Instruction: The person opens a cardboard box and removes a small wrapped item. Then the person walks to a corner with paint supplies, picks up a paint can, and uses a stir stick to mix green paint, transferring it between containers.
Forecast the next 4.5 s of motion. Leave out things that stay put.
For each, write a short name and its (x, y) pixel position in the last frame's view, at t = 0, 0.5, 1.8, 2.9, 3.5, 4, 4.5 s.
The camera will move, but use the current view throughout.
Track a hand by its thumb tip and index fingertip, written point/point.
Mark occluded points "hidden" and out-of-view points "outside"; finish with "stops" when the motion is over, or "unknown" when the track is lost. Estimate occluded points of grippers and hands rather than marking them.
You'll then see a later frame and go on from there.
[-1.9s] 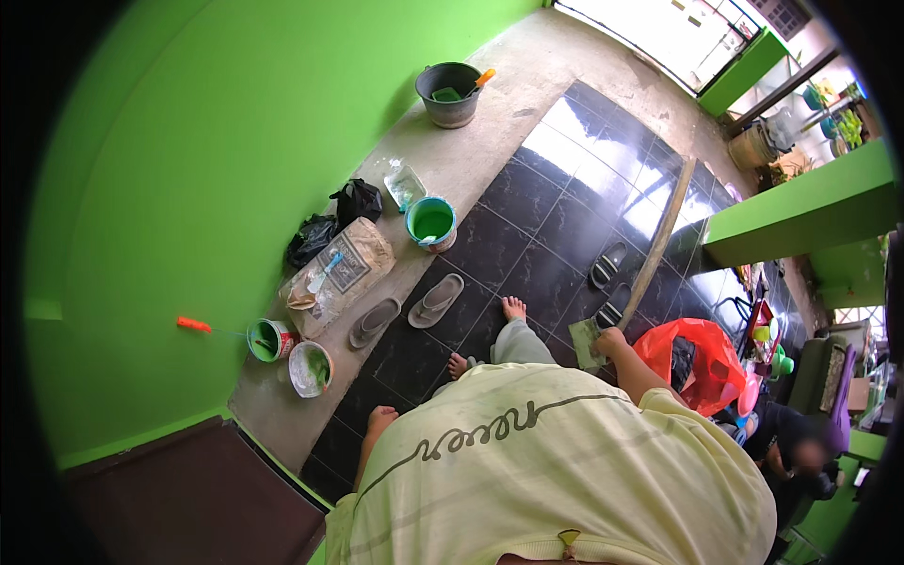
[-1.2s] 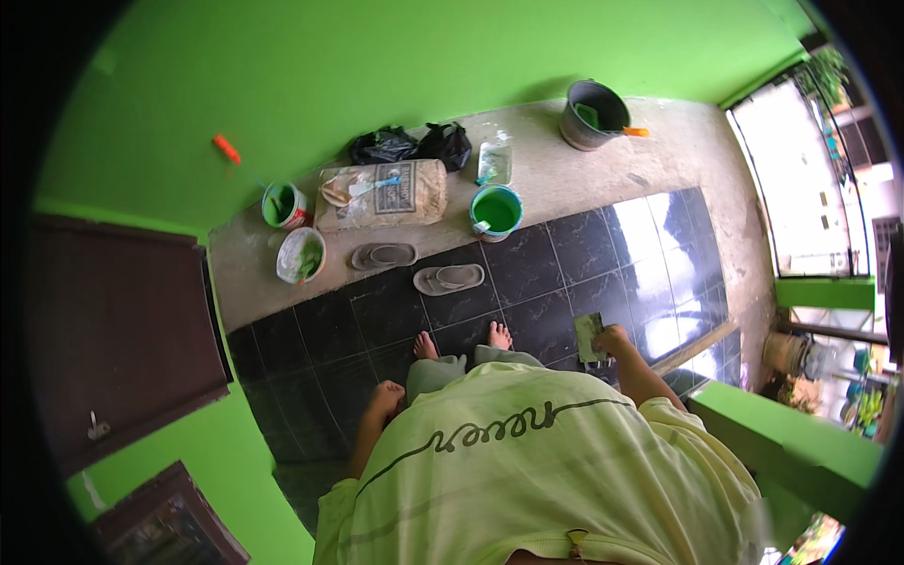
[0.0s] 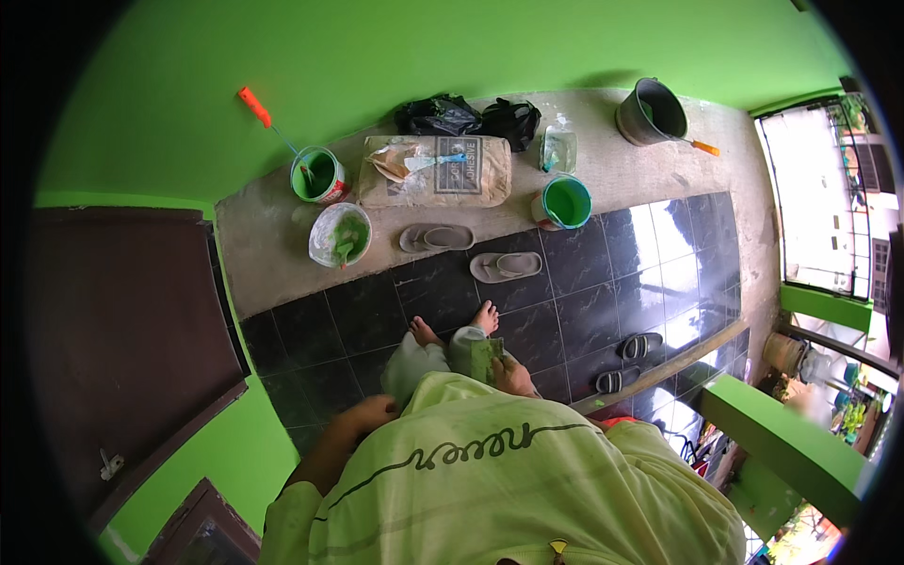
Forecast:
red and white paint can: (318, 175) (318, 175) (318, 175) (318, 175) (321, 178) (325, 175) (378, 193)
long paint roller with red-orange handle: (280, 136) (280, 136) (280, 136) (280, 136) (280, 136) (299, 119) (442, 157)
paintbrush with red-tipped handle: (307, 175) (307, 175) (307, 175) (307, 175) (307, 175) (316, 176) (381, 191)
flat paint-stained rectangular scraper: (486, 359) (523, 387) (431, 273) (425, 269) stops
folded brown sandpaper: hidden hidden (396, 213) (403, 257) (399, 266) stops
left hand: (402, 418)/(397, 411) (388, 425)/(389, 427) (401, 211)/(413, 197) (370, 204)/(367, 198) (308, 185)/(311, 185) (316, 191)/(321, 182) (353, 200)/(357, 180)
right hand: (496, 360)/(500, 361) (534, 387)/(521, 398) (442, 263)/(442, 264) (404, 256)/(408, 248) (407, 246)/(412, 238) (390, 212)/(391, 202) (431, 158)/(421, 143)

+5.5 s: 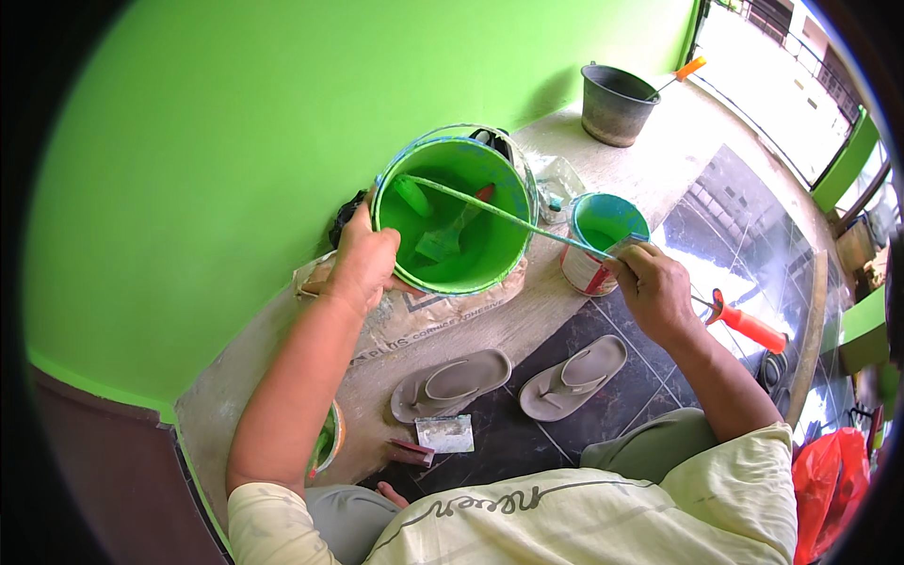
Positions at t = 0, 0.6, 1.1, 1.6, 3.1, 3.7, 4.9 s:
red and white paint can: (452, 215) (450, 227) (420, 227) (429, 222) (322, 202) (304, 197) (302, 204)
long paint roller with red-orange handle: (579, 246) (571, 282) (556, 281) (542, 283) (337, 52) (290, 47) (251, 90)
paintbrush with red-tipped handle: (458, 223) (451, 226) (422, 231) (428, 222) hidden hidden hidden
left hand: (398, 240)/(394, 191) (402, 252)/(383, 205) (388, 259)/(377, 226) (381, 257)/(368, 220) (272, 223)/(282, 230) (259, 218)/(271, 228) (272, 225)/(275, 236)
right hand: (610, 266)/(625, 272) (580, 294)/(590, 297) (570, 292)/(575, 293) (547, 288)/(556, 290) (619, 368)/(623, 348) (638, 328)/(660, 300) (658, 232)/(666, 231)

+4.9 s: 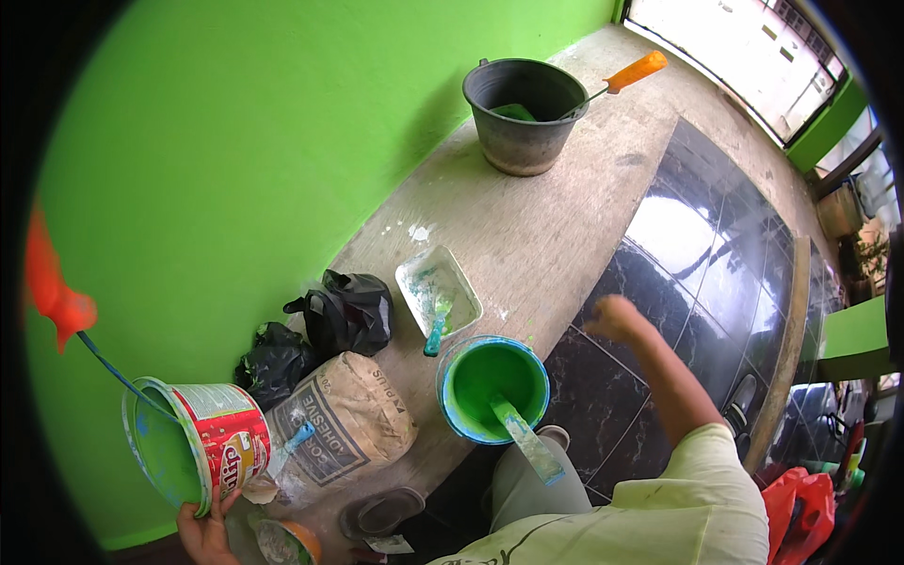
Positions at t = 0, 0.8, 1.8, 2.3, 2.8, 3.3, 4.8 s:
red and white paint can: (198, 444) (214, 503) (260, 472) (325, 477) (423, 488) (396, 465) (319, 469)
long paint roller with red-orange handle: (102, 360) (153, 448) (244, 426) outside (573, 512) (597, 493) (750, 429)
paintbrush with red-tipped handle: hidden hidden hidden (334, 470) (425, 484) hidden (332, 463)
black plastic bucket: (524, 114) (531, 111) (630, 360) (631, 407) stops
left hand: (192, 493)/(197, 476) (218, 553)/(220, 537) (250, 519)/(254, 498) (322, 525)/(294, 489) (405, 519)/(371, 483) (385, 504)/(369, 465) (320, 513)/(285, 479)
right hand: (584, 327)/(598, 313) (540, 137)/(536, 138) (640, 437)/(636, 433) outside (603, 555)/(623, 551) (645, 550)/(663, 555) (767, 541)/(768, 561)

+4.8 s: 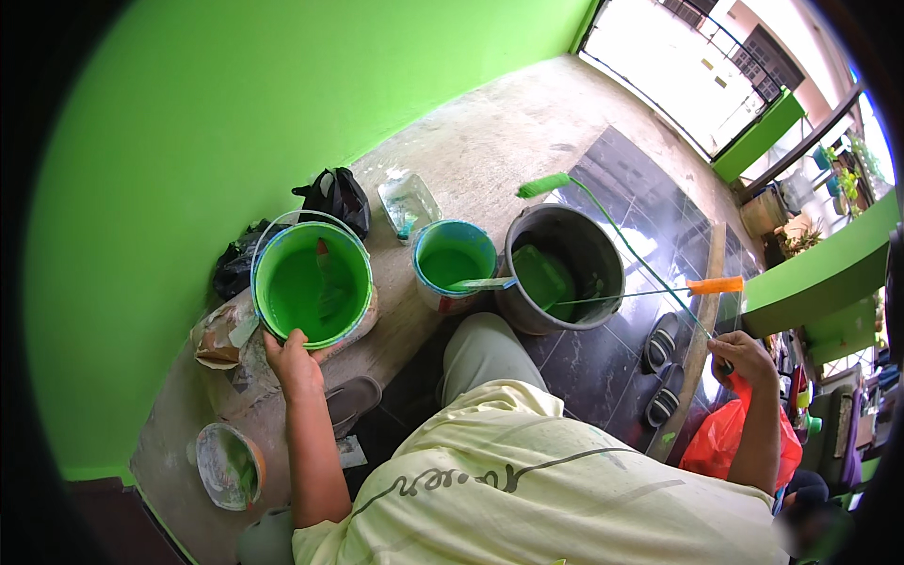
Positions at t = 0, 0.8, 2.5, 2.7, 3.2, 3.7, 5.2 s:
red and white paint can: (312, 285) (305, 290) (357, 294) (363, 290) (338, 290) (343, 287) (355, 257)
long paint roller with red-orange handle: (657, 277) (614, 272) (661, 242) stops
paintbrush with red-tipped handle: (326, 278) (317, 278) (356, 283) (376, 262) (363, 291) (369, 289) (414, 231)
left hand: (302, 332)/(272, 306) (293, 342)/(264, 314) (341, 344)/(308, 309) (353, 341)/(317, 304) (330, 336)/(292, 304) (335, 336)/(298, 304) (337, 294)/(312, 283)
right hand: (709, 343)/(722, 367) (636, 273)/(653, 275) (498, 306)/(498, 298) (376, 299)/(366, 283) (395, 295)/(394, 285) (418, 303)/(416, 296) (431, 236)/(439, 226)

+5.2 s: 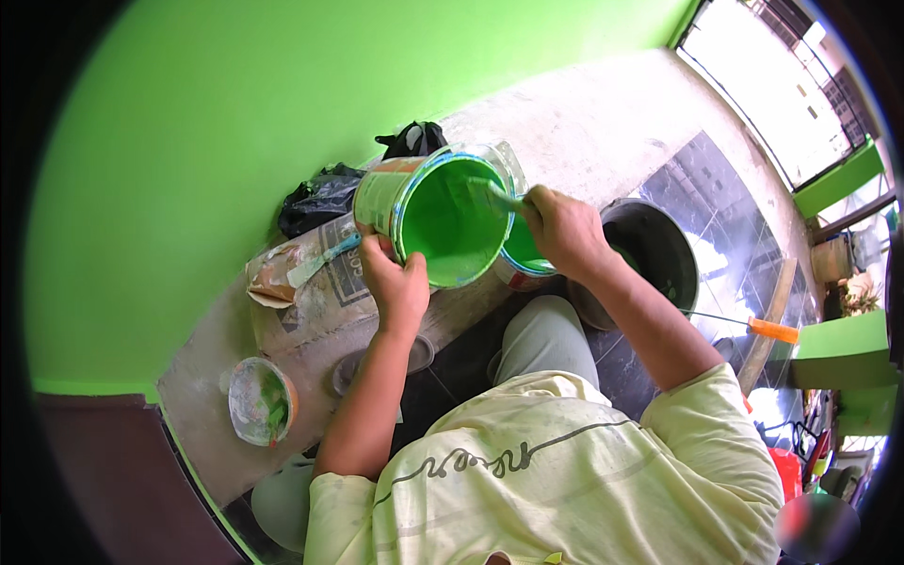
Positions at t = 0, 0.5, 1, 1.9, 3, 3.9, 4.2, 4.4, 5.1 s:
red and white paint can: (438, 218) (499, 168) (514, 159) (524, 145) (551, 152) (554, 142) stops
paintbrush with red-tipped handle: (506, 202) (543, 162) (571, 183) hidden hidden hidden hidden hidden hidden
left hand: (412, 253)/(387, 238) (480, 204)/(464, 188) (506, 205)/(497, 200) (517, 204)/(514, 196) (535, 222)/(537, 219) (532, 212)/(528, 213) (537, 212)/(531, 212) stops
right hand: (523, 210)/(532, 202) (557, 173)/(560, 148) (567, 188)/(574, 167) (573, 185)/(587, 163) (592, 206)/(610, 180) (598, 200)/(615, 177) (601, 199)/(619, 177) stops

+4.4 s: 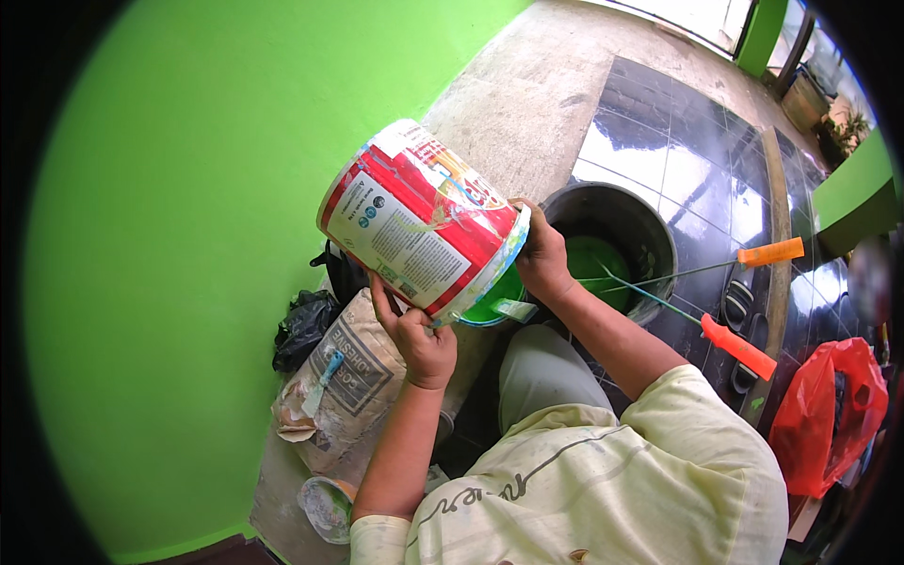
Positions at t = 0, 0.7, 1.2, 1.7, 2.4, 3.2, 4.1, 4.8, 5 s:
red and white paint can: (422, 220) (420, 220) (421, 218) (420, 213) (420, 211) (421, 209) (420, 204) (398, 206) (397, 196)
left hand: (437, 302)/(420, 312) (438, 301)/(422, 313) (437, 300)/(419, 314) (438, 299)/(419, 313) (439, 302)/(417, 315) (442, 304)/(420, 315) (442, 301)/(420, 317) (445, 290)/(340, 273) (417, 274)/(337, 262)
right hand: (506, 232)/(510, 204) (508, 230)/(509, 201) (512, 231)/(512, 200) (518, 225)/(517, 193) (516, 223)/(520, 189) (508, 226)/(526, 185) (503, 221)/(522, 179) (514, 208)/(511, 176) (505, 205)/(505, 167)

